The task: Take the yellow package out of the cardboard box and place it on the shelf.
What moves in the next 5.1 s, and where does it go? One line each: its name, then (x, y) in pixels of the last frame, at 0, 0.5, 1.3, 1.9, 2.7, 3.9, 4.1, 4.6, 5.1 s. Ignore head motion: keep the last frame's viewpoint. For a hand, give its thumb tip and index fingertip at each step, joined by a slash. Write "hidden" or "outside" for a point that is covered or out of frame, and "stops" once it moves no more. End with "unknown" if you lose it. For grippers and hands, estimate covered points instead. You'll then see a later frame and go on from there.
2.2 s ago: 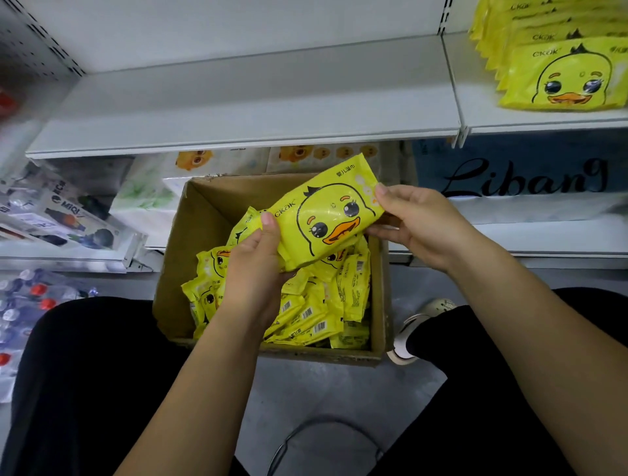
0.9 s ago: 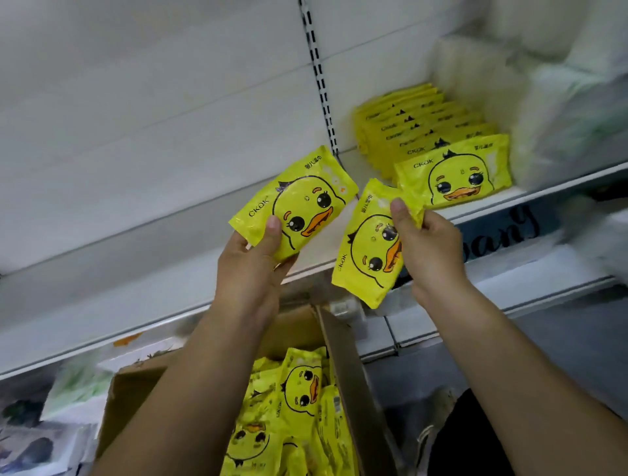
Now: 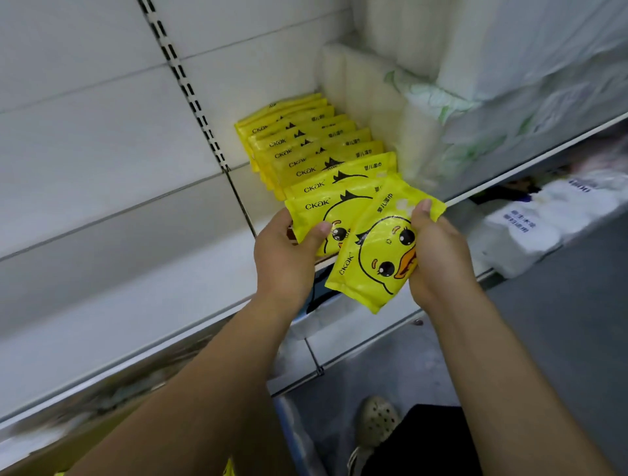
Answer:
yellow duck wipes pack: (384, 242) (387, 228) (192, 293) (171, 200) (199, 163) (197, 170) stops
yellow duck wipes pack: hidden hidden hidden hidden hidden outside (198, 465) (190, 458) outside
left hand: (323, 222)/(317, 208) (313, 210)/(302, 202) (115, 320)/(147, 321) (107, 196)/(118, 207) (153, 149)/(159, 157) outside outside outside outside
right hand: (417, 197)/(398, 204) (419, 188)/(398, 192) (259, 246)/(241, 254) (223, 232)/(242, 214) (221, 239)/(246, 222) outside outside/(221, 461) outside/(208, 455) outside

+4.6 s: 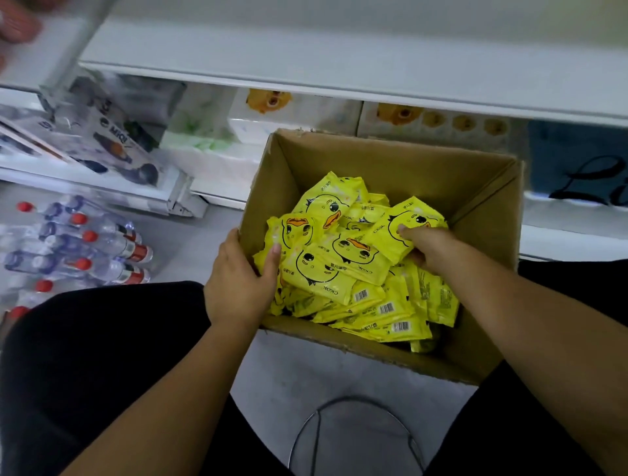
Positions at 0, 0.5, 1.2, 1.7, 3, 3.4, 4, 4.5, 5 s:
yellow duck wipes pack: (404, 228) (341, 254) (386, 202) (438, 254) (470, 277) (500, 257) (549, 207) (624, 138) outside
yellow duck wipes pack: (357, 253) (362, 278) (366, 250) (394, 293) (437, 212) (465, 301) (491, 259) (548, 204) outside
left hand: (276, 241)/(238, 228) (274, 241)/(235, 227) (331, 238)/(339, 227) (365, 249)/(366, 241) (386, 219)/(393, 232) (438, 239)/(394, 227) (421, 184)/(435, 215) (568, 142)/(522, 135) outside
right hand: (391, 226)/(409, 236) (341, 255)/(356, 258) (385, 210)/(377, 198) (439, 252)/(451, 216) (520, 216)/(498, 218) (545, 200)/(536, 199) outside/(609, 158) outside/(614, 145) outside

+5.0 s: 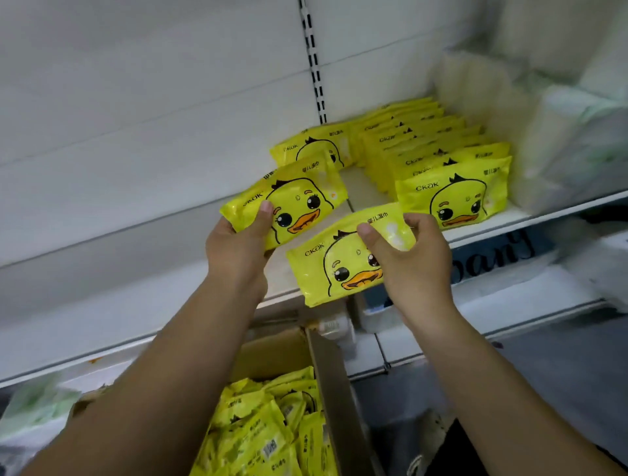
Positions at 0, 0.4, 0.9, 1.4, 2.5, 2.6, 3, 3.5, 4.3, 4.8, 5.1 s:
yellow duck wipes pack: (289, 201) (311, 162) (315, 163) (313, 158) (313, 158) (313, 158) (313, 158) (313, 158) (313, 158) hidden hidden
yellow duck wipes pack: (351, 255) (364, 219) (347, 210) (288, 266) (291, 283) (293, 271) (304, 231) (306, 175) (323, 171) stops
left hand: (271, 207)/(264, 201) (297, 161)/(290, 161) (296, 159)/(275, 163) (221, 257)/(253, 262) (245, 314)/(257, 309) (241, 300)/(254, 300) (283, 246)/(278, 242) (294, 187)/(287, 179) (291, 205)/(273, 203) (152, 430)/(133, 422) outside
right hand: (362, 223)/(394, 216) (375, 198)/(402, 194) (358, 188)/(386, 185) (325, 226)/(321, 240) (346, 240)/(342, 247) (352, 234)/(349, 241) (368, 208)/(364, 212) (336, 232)/(350, 214) (333, 234)/(347, 218) (216, 420)/(223, 409) outside

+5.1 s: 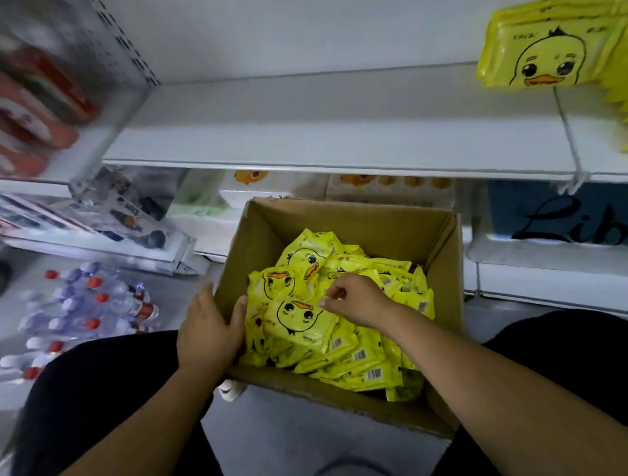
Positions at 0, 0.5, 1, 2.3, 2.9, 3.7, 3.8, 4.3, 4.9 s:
yellow duck wipes pack: (300, 321) (291, 320) (307, 340) (392, 316) (429, 352) (433, 301) (438, 296) (416, 259) (451, 237)
yellow duck wipes pack: hidden hidden hidden hidden (360, 305) (383, 348) (384, 342) (364, 311) (428, 284)
left hand: (244, 297)/(213, 287) (223, 304)/(216, 308) (231, 306)/(219, 312) (384, 326)/(365, 306) (388, 330)/(373, 321) (382, 299)/(378, 315) (381, 294)/(381, 308) (339, 266)/(366, 271) (411, 239)/(399, 236)
right hand: (319, 302)/(329, 302) (297, 326)/(315, 306) (313, 349)/(331, 327) (394, 335)/(392, 308) (443, 268)/(431, 273) (489, 231)/(450, 237) (492, 228)/(452, 237) (473, 247)/(450, 252) (527, 222)/(484, 216)

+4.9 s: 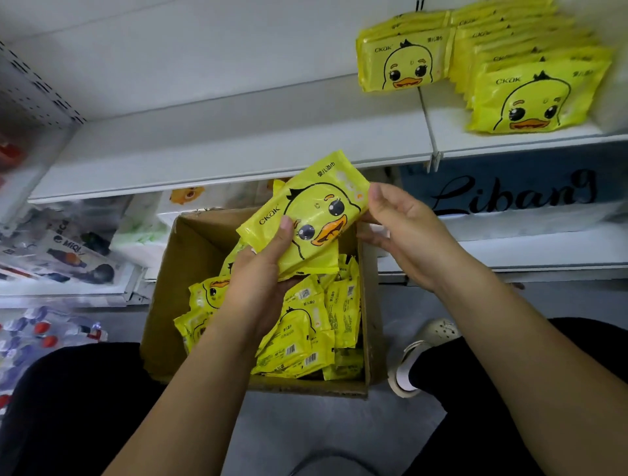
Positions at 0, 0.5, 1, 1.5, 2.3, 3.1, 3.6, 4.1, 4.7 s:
yellow duck wipes pack: (306, 211) (332, 126) (395, 59) (403, 63) stops
yellow duck wipes pack: (316, 257) (375, 153) (445, 90) (435, 80) (364, 123) (273, 239) (266, 222) (285, 242) (277, 247)
left hand: (289, 221)/(291, 221) (317, 135)/(317, 143) (375, 68)/(372, 63) (399, 62)/(363, 77) (328, 155)/(335, 155) (234, 223)/(249, 226) (229, 224)/(246, 223) (261, 261)/(268, 263) (254, 256)/(259, 265)
right hand: (369, 192)/(353, 194) (371, 169)/(391, 147) (442, 116)/(465, 87) (433, 101)/(453, 79) (374, 149)/(395, 133) (334, 186)/(333, 189) (335, 209)/(326, 208) (348, 214)/(338, 201) (326, 212)/(328, 222)

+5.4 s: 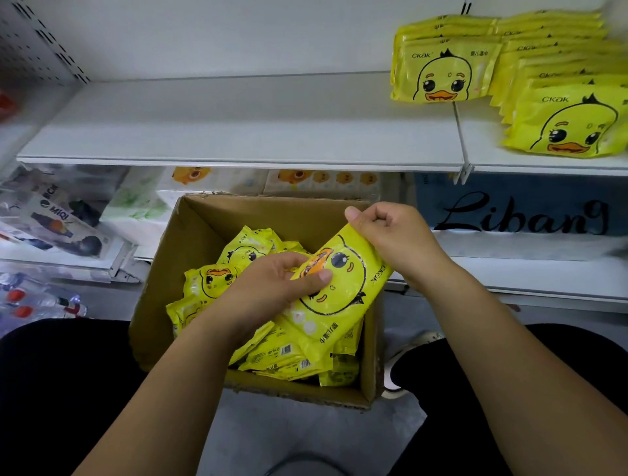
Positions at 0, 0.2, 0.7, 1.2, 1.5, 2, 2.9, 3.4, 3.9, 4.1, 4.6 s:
yellow duck wipes pack: (334, 287) (334, 249) (348, 201) (402, 127) (434, 95) (448, 81) (449, 88) (449, 88) hidden hidden hidden
left hand: (331, 268)/(328, 270) (332, 249)/(326, 245) (318, 202)/(317, 196) (387, 137)/(372, 125) (419, 97)/(406, 81) (433, 79)/(404, 72) (303, 227)/(288, 205) (195, 331)/(187, 335) (181, 334)/(184, 327) (179, 333)/(185, 328) (182, 327)/(188, 333)
right hand: (347, 207)/(356, 231) (365, 188)/(361, 207) (384, 185)/(388, 174) (447, 123)/(463, 118) (438, 136)/(455, 129) (430, 141)/(446, 130) (339, 244)/(349, 217) (274, 328)/(292, 312) (241, 306)/(270, 316) (239, 316)/(267, 305) (247, 296)/(262, 286)

